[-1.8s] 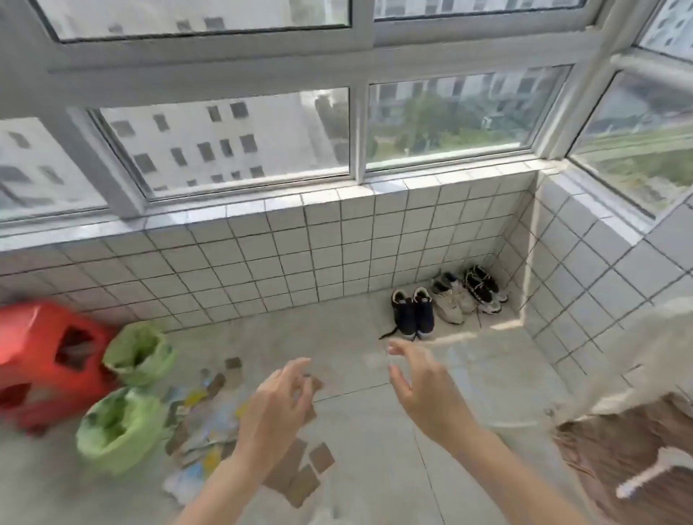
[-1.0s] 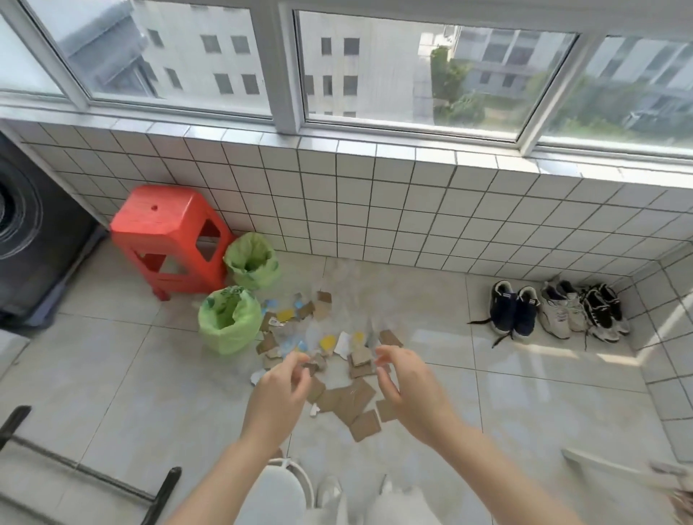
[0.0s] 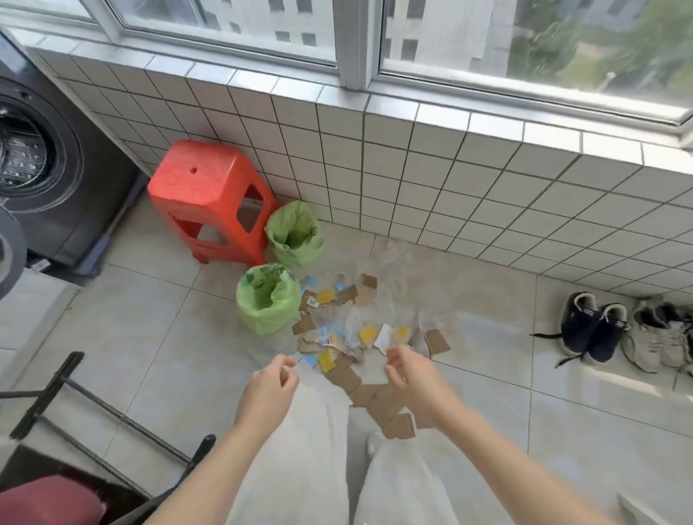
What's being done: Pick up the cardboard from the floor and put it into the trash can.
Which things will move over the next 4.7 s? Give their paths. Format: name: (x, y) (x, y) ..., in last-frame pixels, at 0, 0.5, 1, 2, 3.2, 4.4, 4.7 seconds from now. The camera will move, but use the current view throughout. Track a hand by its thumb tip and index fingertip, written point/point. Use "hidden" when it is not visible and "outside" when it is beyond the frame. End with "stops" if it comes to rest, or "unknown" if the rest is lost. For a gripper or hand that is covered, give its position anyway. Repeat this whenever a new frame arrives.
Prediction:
long brown cardboard strip: hidden (299, 427) (299, 427) (299, 427) (333, 402) (319, 344) (317, 342)
left hand: (289, 374)/(295, 368) (277, 342)/(282, 333) (318, 355)/(323, 343) (313, 401)/(319, 399) (314, 386)/(323, 385) (310, 347)/(305, 343) (306, 345)/(304, 343)
right hand: (389, 362)/(386, 351) (339, 350)/(347, 341) (349, 362)/(353, 354) (343, 369)/(338, 361) (348, 367)/(347, 366) (349, 380)/(351, 373) (349, 381)/(351, 364)

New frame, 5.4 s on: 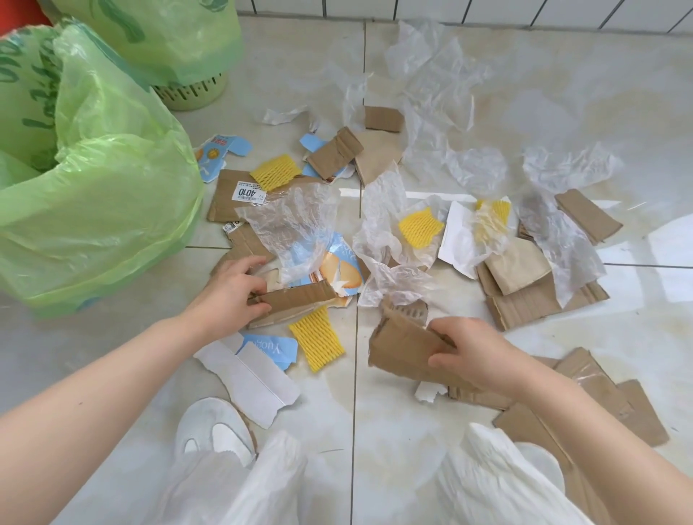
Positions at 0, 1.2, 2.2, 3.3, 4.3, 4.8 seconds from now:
long brown cardboard strip: (295, 297) (304, 310) (220, 258) outside hidden hidden
thin beige cardboard scrap: (284, 315) (279, 329) (253, 276) outside hidden hidden
folded brown cardboard piece: (408, 349) (418, 402) (358, 291) (39, 105) hidden hidden
left hand: (268, 307)/(259, 304) (279, 325)/(265, 320) (232, 270)/(228, 271) outside (119, 68)/(137, 74) (282, 283)/(291, 283)
right hand: (431, 357)/(440, 351) (440, 368)/(419, 365) (393, 302)/(401, 299) outside/(2, 66) (210, 106)/(200, 99) (425, 326)/(413, 320)

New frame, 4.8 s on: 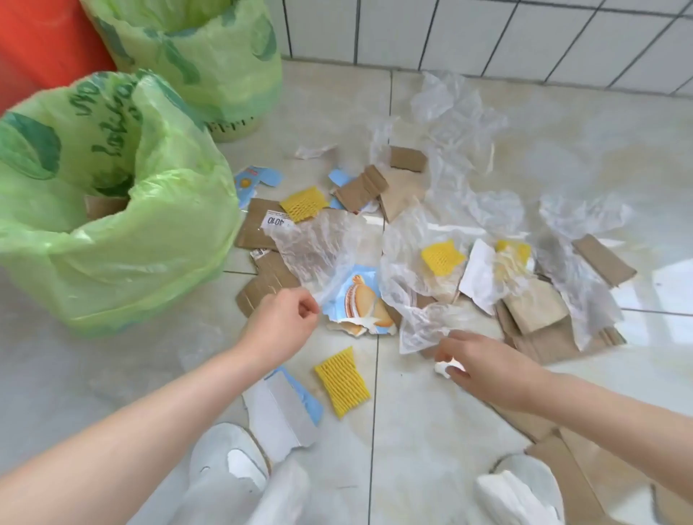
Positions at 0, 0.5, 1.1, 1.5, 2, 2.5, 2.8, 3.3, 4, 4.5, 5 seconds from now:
taped brown cardboard piece: (265, 284) (279, 273) (276, 290) (274, 296) (271, 338) (263, 375) (255, 346) (317, 298) (331, 301) (372, 322) (380, 337)
torn white paper box flap: (447, 368) (450, 374) (400, 356) (355, 384) (296, 376) (270, 368) (286, 351) (314, 288) (333, 284) (377, 303) (385, 319)
flattened white and blue paper box: (281, 411) (281, 411) (281, 411) (281, 411) (281, 411) (281, 411) (281, 411) (262, 419) (268, 381) (282, 374) (293, 401)
crumpled clear plastic wrap: (323, 249) (323, 249) (323, 249) (323, 249) (328, 294) (357, 365) (375, 356) (430, 354) (414, 388) stops
left hand: (309, 312)/(317, 313) (276, 296)/(270, 281) (288, 311)/(251, 265) (282, 329)/(237, 274) (253, 369)/(251, 351) (241, 386)/(246, 378) (245, 360)/(246, 339) (260, 394)/(295, 348) (259, 339)/(248, 337) (265, 375)/(265, 365) (278, 388)/(285, 373)
right hand: (447, 362)/(434, 355) (454, 378)/(463, 338) (419, 356)/(423, 359) (364, 369)/(354, 360) (316, 375)/(324, 371) (279, 356)/(279, 350) (290, 340)/(294, 335) (326, 277)/(327, 280) (347, 275)/(347, 277) (389, 295)/(386, 297) (396, 312)/(392, 313)

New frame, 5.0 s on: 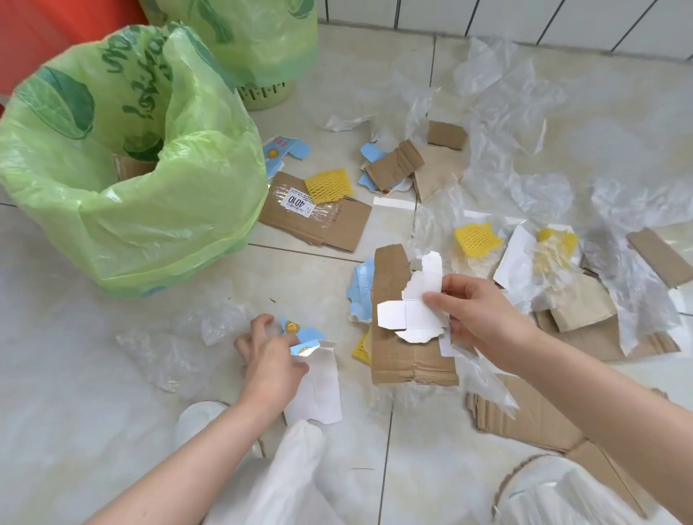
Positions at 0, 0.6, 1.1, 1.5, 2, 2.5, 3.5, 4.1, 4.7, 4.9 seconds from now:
taped brown cardboard piece: (407, 323) (404, 304) (377, 252) (398, 187) (393, 200) (393, 192) (419, 210) (386, 195) (376, 231) (384, 224)
torn white paper box flap: (416, 303) (409, 278) (371, 218) (390, 159) (395, 175) (398, 169) (434, 193) (401, 187) (390, 219) (393, 213)
flattened white and blue paper box: (313, 379) (314, 292) (320, 214) (310, 203) (312, 214) (308, 243) (333, 319) (339, 329) (315, 336) (295, 305)
cardboard piece with white 4010 label: (314, 212) (314, 212) (314, 212) (314, 212) (335, 219) (340, 245) (363, 305) (372, 327) (353, 333) (330, 289)
yellow foam net: (328, 185) (328, 185) (328, 185) (328, 185) (328, 185) (337, 204) (359, 256) (359, 266) (357, 289) (357, 289)
left hand: (298, 364)/(306, 350) (306, 287)/(308, 273) (315, 211)/(319, 200) (297, 197)/(301, 192) (300, 210)/(308, 189) (312, 244)/(305, 225) (332, 312)/(332, 300) (343, 321)/(347, 308) (319, 328)/(319, 314) (295, 299)/(290, 286)
right hand: (426, 298)/(421, 299) (421, 274)/(423, 254) (382, 213)/(384, 200) (406, 151)/(398, 149) (408, 167)/(409, 166) (411, 159)/(409, 161) (446, 188)/(439, 178) (416, 182)/(410, 174) (402, 210)/(396, 204) (406, 205)/(399, 196)

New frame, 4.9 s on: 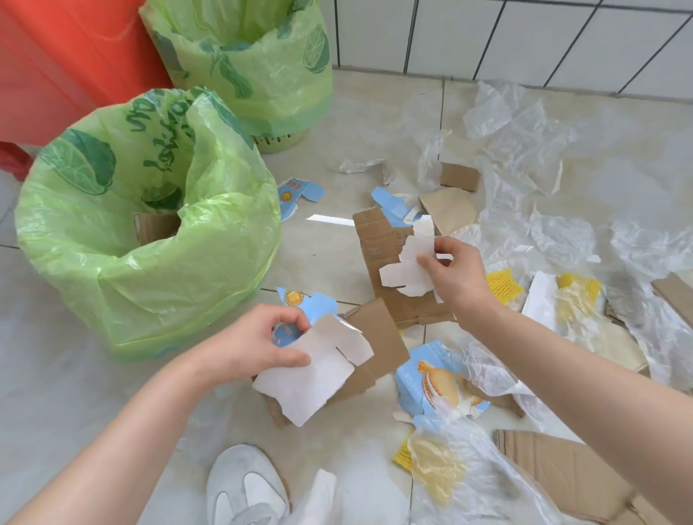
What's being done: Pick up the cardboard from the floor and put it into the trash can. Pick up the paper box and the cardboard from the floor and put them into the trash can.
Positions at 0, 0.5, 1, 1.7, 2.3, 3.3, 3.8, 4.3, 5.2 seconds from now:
taped brown cardboard piece: (401, 271) (386, 232) (300, 196) (183, 139) (177, 168) (183, 159) stops
torn white paper box flap: (410, 262) (393, 213) (285, 146) (162, 100) hidden hidden hidden hidden hidden
flattened white and blue paper box: (314, 366) (268, 254) outside (7, 125) (127, 180) (146, 212) stops
cardboard piece with white 4010 label: (352, 352) (304, 227) (12, 36) (10, 69) (114, 118) (135, 138) stops
small corrugated cardboard piece: hidden (376, 181) (251, 89) hidden hidden hidden hidden hidden hidden
blue paper box scrap with red lettering: (298, 195) (298, 195) (298, 195) (298, 195) (298, 195) (298, 195) (298, 195) (307, 195) (365, 268)
blue paper box scrap with flaps: (394, 206) (394, 206) (394, 206) (394, 206) (394, 206) (394, 206) (394, 206) (379, 217) (433, 226)
left hand: (313, 358)/(309, 345) (268, 256)/(255, 241) (4, 115)/outside (27, 150)/outside (121, 175)/(87, 136) (329, 197)/(333, 177) (344, 224)/(333, 210) (320, 221)/(293, 185) (352, 284)/(339, 257)
right hand: (424, 254)/(417, 244) (403, 203)/(397, 192) (298, 128)/(279, 55) (159, 93)/(173, 93) (150, 133)/(166, 132) (395, 206)/(383, 202) (406, 221)/(405, 211) (383, 241)/(387, 207) (427, 219)/(436, 223)

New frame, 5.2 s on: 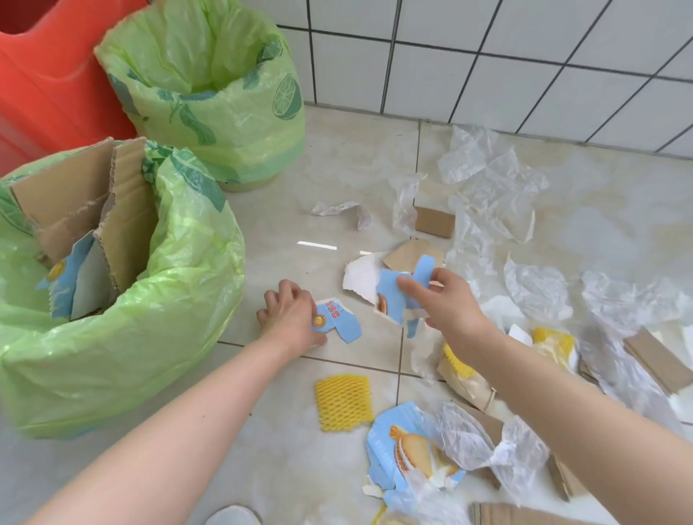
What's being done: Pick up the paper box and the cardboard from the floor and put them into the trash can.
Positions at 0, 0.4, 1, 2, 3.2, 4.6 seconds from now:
blue paper box scrap with red lettering: (336, 319) (325, 324) (372, 280) (354, 260) (348, 245) (137, 257)
blue paper box scrap with flaps: (403, 291) (439, 249) (435, 250) (429, 252) (415, 244) (298, 237)
flat tan cardboard piece: (413, 257) (405, 264) (408, 268) (422, 282) (422, 278) (287, 292)
small brown cardboard rectangle: (434, 222) (434, 222) (434, 222) (434, 222) hidden (338, 296)
rounded white paper scrap: (363, 276) (363, 276) (363, 276) (380, 259) (368, 244) (7, 340)
curled white paper strip: (340, 210) (340, 210) (340, 210) (340, 210) (376, 229) (159, 150)
left hand: (322, 336)/(309, 307) (325, 339)/(303, 306) (371, 284)/(363, 274) (344, 254)/(351, 224) (347, 238)/(349, 223) (161, 247)/(137, 226)
right hand: (399, 277)/(408, 277) (437, 239)/(439, 244) (428, 249)/(445, 235) (427, 276)/(437, 247) (418, 260)/(426, 240) (305, 243)/(310, 216)

